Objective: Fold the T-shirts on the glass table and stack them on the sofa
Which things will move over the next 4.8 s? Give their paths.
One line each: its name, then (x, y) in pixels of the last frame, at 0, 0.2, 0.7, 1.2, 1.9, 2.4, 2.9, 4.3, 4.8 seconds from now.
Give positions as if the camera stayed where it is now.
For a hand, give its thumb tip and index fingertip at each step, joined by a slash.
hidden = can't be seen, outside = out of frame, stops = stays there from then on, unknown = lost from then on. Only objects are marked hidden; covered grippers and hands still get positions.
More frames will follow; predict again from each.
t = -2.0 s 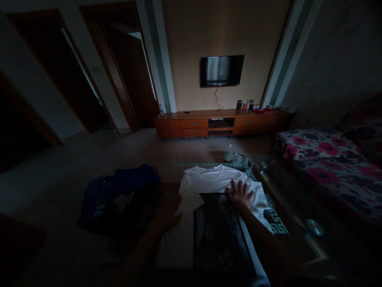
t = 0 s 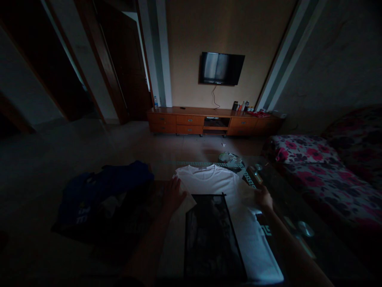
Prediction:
white T-shirt with dark print: (212, 231) (211, 232) (211, 232) (211, 230) (211, 232) (208, 230) (204, 215) (210, 241) (212, 250)
left hand: (184, 192)/(181, 180) (184, 192)/(181, 180) (184, 192)/(181, 180) (184, 191)/(181, 179) (180, 189)/(181, 191) (182, 204)/(180, 190) (183, 181)/(180, 171) outside outside
right hand: (255, 190)/(254, 186) (240, 195)/(231, 185) (224, 203)/(215, 192) (226, 204)/(222, 192) (227, 204)/(226, 191) (221, 199)/(221, 187) unknown

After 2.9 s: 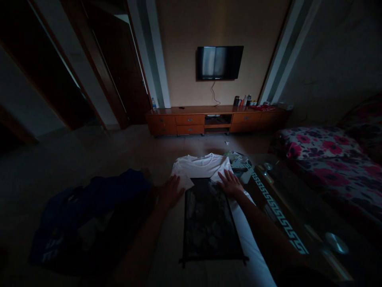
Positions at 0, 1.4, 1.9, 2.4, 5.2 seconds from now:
white T-shirt with dark print: (209, 227) (217, 273) outside outside outside
left hand: (183, 188)/(180, 177) outside outside outside unknown

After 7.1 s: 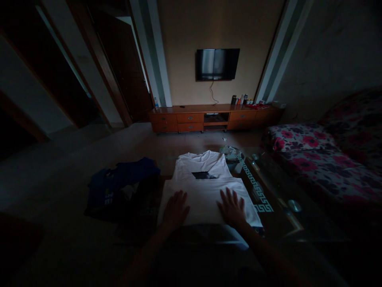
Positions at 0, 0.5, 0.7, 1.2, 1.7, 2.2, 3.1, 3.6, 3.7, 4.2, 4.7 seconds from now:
white T-shirt with dark print: (205, 194) (205, 194) (204, 193) (205, 196) (206, 197) (205, 198) (206, 203) (204, 200) (203, 199) (204, 199) (207, 212)
left hand: (186, 206)/(186, 194) (196, 210)/(198, 197) (194, 212)/(193, 198) (174, 217)/(169, 201) (194, 200)/(194, 189) (174, 197)/(170, 186) (174, 184)/(173, 179) (177, 164)/(175, 163) (177, 164)/(177, 163) (177, 163)/(177, 161) (168, 214)/(173, 209)
right hand: (220, 202)/(222, 191) (199, 208)/(199, 195) (201, 210)/(202, 195) (241, 214)/(241, 199) (197, 201)/(198, 189) (231, 195)/(234, 183) (234, 181)/(237, 177) unknown

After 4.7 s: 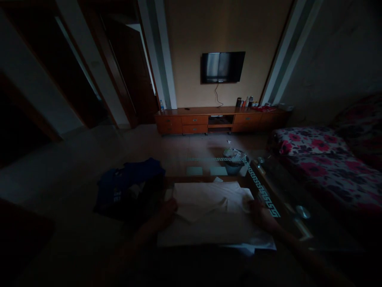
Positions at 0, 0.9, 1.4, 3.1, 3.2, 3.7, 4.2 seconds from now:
left hand: (173, 214)/(178, 209) (178, 226)/(181, 226) (172, 214)/(173, 209) unknown
right hand: (252, 212)/(248, 207) (248, 230)/(240, 227) (253, 215)/(249, 212) (239, 244)/(234, 233) (237, 244)/(234, 236) (229, 236)/(229, 212) (221, 206)/(224, 191)

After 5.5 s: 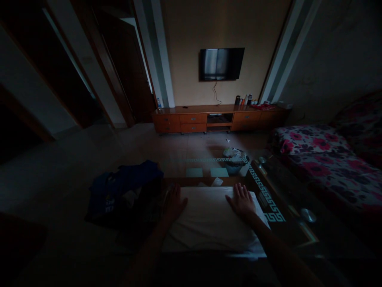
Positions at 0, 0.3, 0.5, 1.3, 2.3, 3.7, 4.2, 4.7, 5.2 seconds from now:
left hand: (184, 197)/(180, 185) (196, 204)/(196, 191) (205, 217)/(206, 202) (199, 219)/(197, 202) (181, 215)/(179, 201) (189, 213)/(189, 201) (198, 200)/(196, 191) (197, 196)/(194, 184) (186, 196)/(181, 184)
right hand: (228, 196)/(236, 185) (219, 199)/(222, 188) (208, 214)/(207, 200) (229, 212)/(230, 197) (242, 212)/(244, 199) (236, 211)/(239, 198) (217, 202)/(221, 189) (218, 197)/(221, 186) (232, 194)/(239, 183)

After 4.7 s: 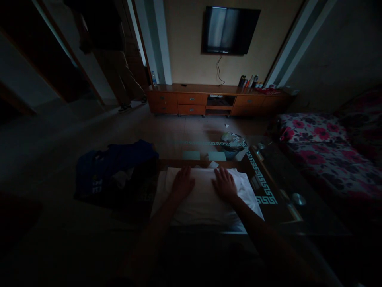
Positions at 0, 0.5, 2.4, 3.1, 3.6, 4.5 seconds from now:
white T-shirt with dark print: (206, 199) (206, 197) (207, 194) (211, 196) (218, 198) (225, 197)
left hand: (193, 179)/(190, 168) (182, 178)/(177, 166) unknown
right hand: (214, 180)/(218, 170) (228, 178)/(236, 168) (199, 205)/(198, 204) (190, 197)/(190, 187) (191, 193)/(186, 182) (240, 190)/(230, 169)

